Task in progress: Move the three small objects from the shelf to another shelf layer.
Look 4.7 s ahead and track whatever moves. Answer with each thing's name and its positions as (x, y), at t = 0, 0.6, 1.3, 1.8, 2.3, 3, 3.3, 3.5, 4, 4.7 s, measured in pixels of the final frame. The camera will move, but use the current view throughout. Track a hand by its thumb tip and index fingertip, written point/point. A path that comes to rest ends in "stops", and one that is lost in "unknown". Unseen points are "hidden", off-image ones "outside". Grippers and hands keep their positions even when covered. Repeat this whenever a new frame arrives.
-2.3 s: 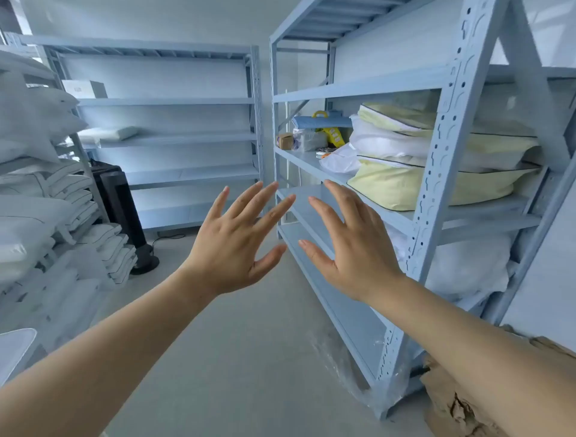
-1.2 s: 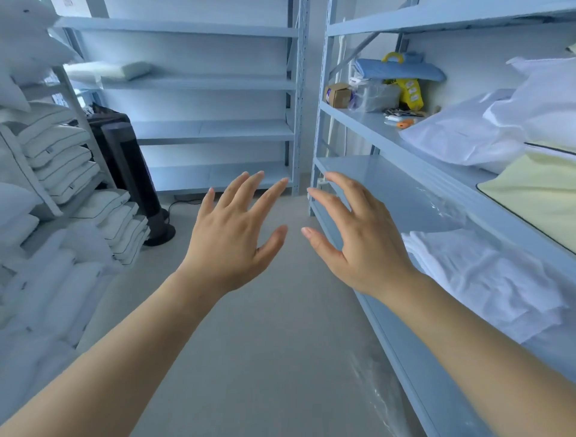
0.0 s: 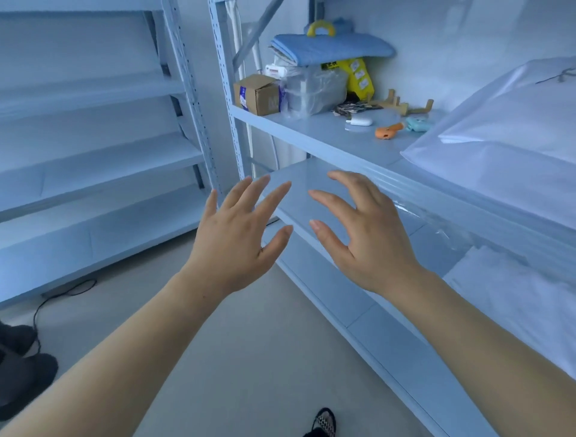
small white device with silver tip: (360, 121) (360, 121) (360, 121) (360, 121) (360, 121) (365, 124) (371, 126) (378, 128) (385, 126) hidden
orange fox toy: (388, 132) (388, 132) (388, 132) (388, 132) (388, 132) (374, 128) (376, 128) (382, 129) (388, 128) (392, 131)
left hand: (289, 223)/(287, 182) (352, 126)/(353, 108) (363, 103)/(371, 89) (371, 115)/(382, 103) (372, 132)/(382, 125) (358, 124)/(367, 115) (366, 122)/(373, 116) (373, 123)/(377, 120) (381, 123)/(384, 119) (390, 123)/(396, 120)
right hand: (316, 216)/(315, 192) (357, 123)/(359, 113) (369, 101)/(378, 98) (377, 111)/(390, 105) (375, 135)/(385, 125) (368, 128)/(373, 122) (368, 128)/(376, 120) (374, 129)/(381, 123) (382, 126)/(389, 123) (405, 117)/(413, 114)

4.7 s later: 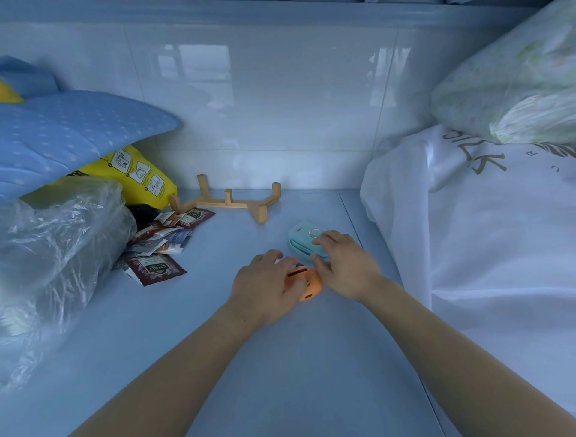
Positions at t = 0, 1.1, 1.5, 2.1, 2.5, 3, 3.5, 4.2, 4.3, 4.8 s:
small white device with silver tip: hidden hidden hidden (258, 290) (255, 276) (253, 275) (244, 269) (245, 277) stops
orange fox toy: (305, 283) (301, 284) (300, 285) (292, 285) (296, 284) (306, 285) (295, 281) stops
mint green gadget with strap: (309, 241) (313, 250) (322, 262) (330, 264) (329, 262) (328, 260) (324, 260) (325, 263) (326, 264) (330, 266)
left hand: (302, 277)/(298, 258) (307, 299)/(299, 263) (299, 300)/(292, 255) (266, 316)/(276, 277) (280, 315)/(282, 274) (294, 288)/(301, 260) (288, 276)/(284, 249) (301, 300)/(299, 267) (300, 297)/(298, 266) (300, 297)/(304, 270)
right hand: (315, 252)/(315, 238) (321, 267)/(312, 252) (322, 288)/(315, 273) (296, 312)/(297, 276) (297, 310)/(299, 277) (319, 298)/(306, 270) (298, 290)/(305, 274) (307, 289)/(308, 277) (309, 286)/(308, 277) (315, 285)/(316, 265)

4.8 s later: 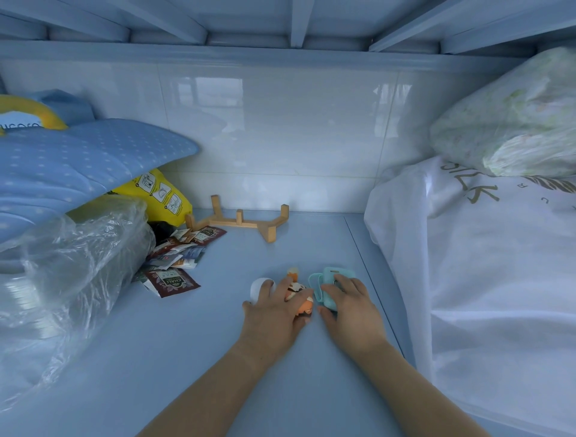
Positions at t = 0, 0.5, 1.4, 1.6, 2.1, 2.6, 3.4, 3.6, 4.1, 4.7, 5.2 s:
small white device with silver tip: (259, 290) (262, 293) (254, 308) (256, 325) (254, 407) outside hidden hidden hidden hidden hidden
orange fox toy: (301, 299) (302, 306) (296, 317) (302, 327) (310, 389) outside hidden hidden hidden hidden hidden
mint green gadget with strap: (336, 285) (335, 294) (334, 302) (338, 314) (348, 357) (296, 410) hidden hidden hidden hidden hidden
left hand: (307, 313)/(311, 288) (305, 319)/(313, 293) (294, 327)/(307, 304) (309, 338)/(312, 312) (309, 411)/(317, 367) outside/(263, 426) unknown
right hand: (321, 302)/(322, 283) (321, 321)/(317, 302) (323, 324)/(317, 303) (330, 346)/(323, 322) (355, 397)/(346, 379) outside/(305, 428) unknown

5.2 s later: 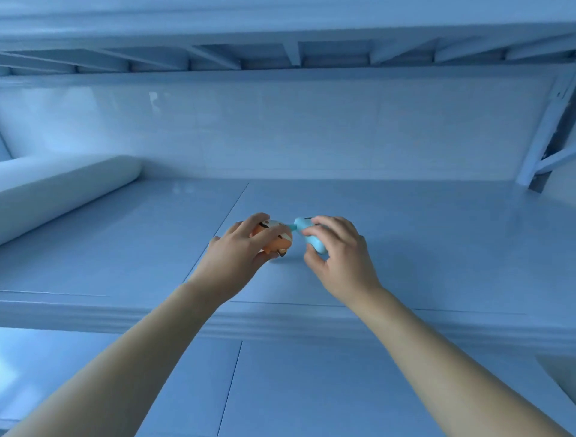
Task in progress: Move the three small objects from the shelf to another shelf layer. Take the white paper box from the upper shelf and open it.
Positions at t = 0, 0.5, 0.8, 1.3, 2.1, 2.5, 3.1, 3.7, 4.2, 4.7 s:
small white device with silver tip: (269, 275) (254, 246) (249, 234) (248, 235) (236, 232) (237, 242) (237, 242) (237, 242) (237, 242) hidden
mint green gadget with strap: (311, 233) (302, 237) (306, 241) (308, 245) (319, 241) (319, 241) (319, 241) (319, 241) hidden hidden
left hand: (274, 249)/(284, 228) (277, 242)/(286, 226) (284, 251)/(293, 233) (268, 259)/(274, 221) (253, 247)/(267, 226) (260, 261)/(271, 232) (266, 278)/(259, 242) outside/(88, 387) outside unknown
right hand: (311, 246)/(307, 235) (298, 244)/(293, 233) (301, 248)/(297, 239) (300, 254)/(300, 244) (297, 255)/(275, 241) (283, 254)/(271, 244) (279, 263)/(272, 243) (148, 423)/(132, 382) outside unknown

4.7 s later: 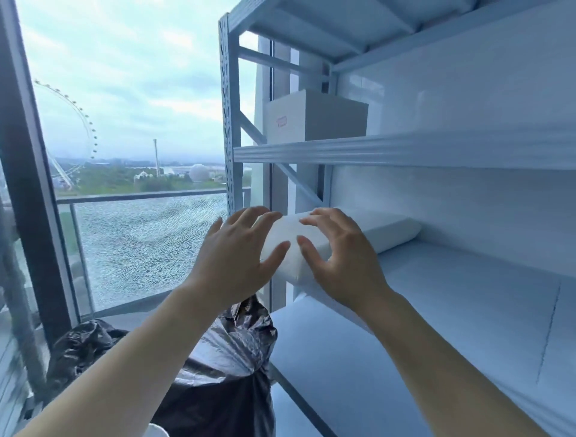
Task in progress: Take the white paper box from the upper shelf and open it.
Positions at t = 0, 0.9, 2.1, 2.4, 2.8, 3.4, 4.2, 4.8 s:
white paper box with red label: (317, 117) (317, 117) (317, 117) (310, 131) (317, 127) (312, 127) (310, 123) (294, 88)
left hand: (288, 242)/(280, 213) (291, 157)/(287, 142) (294, 108)/(292, 90) (298, 105)/(297, 88) (315, 97)/(313, 86) (304, 95)/(303, 85) (296, 100)/(292, 82) (285, 117)/(281, 107)
right hand: (299, 237)/(300, 222) (293, 149)/(293, 140) (293, 104)/(294, 95) (296, 104)/(298, 97) (311, 94)/(315, 85) (312, 97)/(312, 87) (300, 103)/(300, 83) (297, 114)/(294, 107)

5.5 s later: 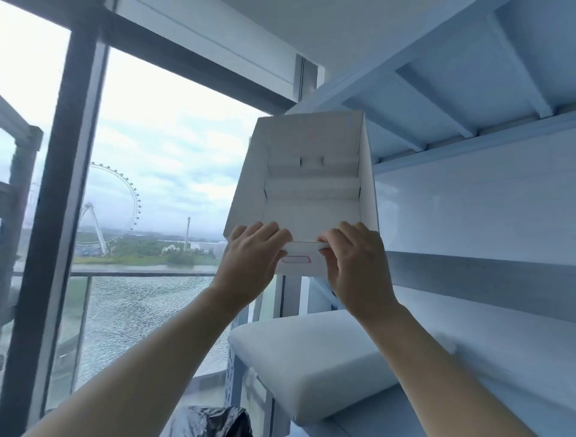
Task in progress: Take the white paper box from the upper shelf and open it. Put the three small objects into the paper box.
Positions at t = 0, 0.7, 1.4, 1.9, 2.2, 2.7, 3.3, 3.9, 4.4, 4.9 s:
white paper box with red label: (304, 194) (332, 342) hidden hidden hidden hidden hidden hidden hidden hidden
left hand: (280, 253)/(283, 247) outside unknown
right hand: (329, 248)/(327, 245) outside unknown

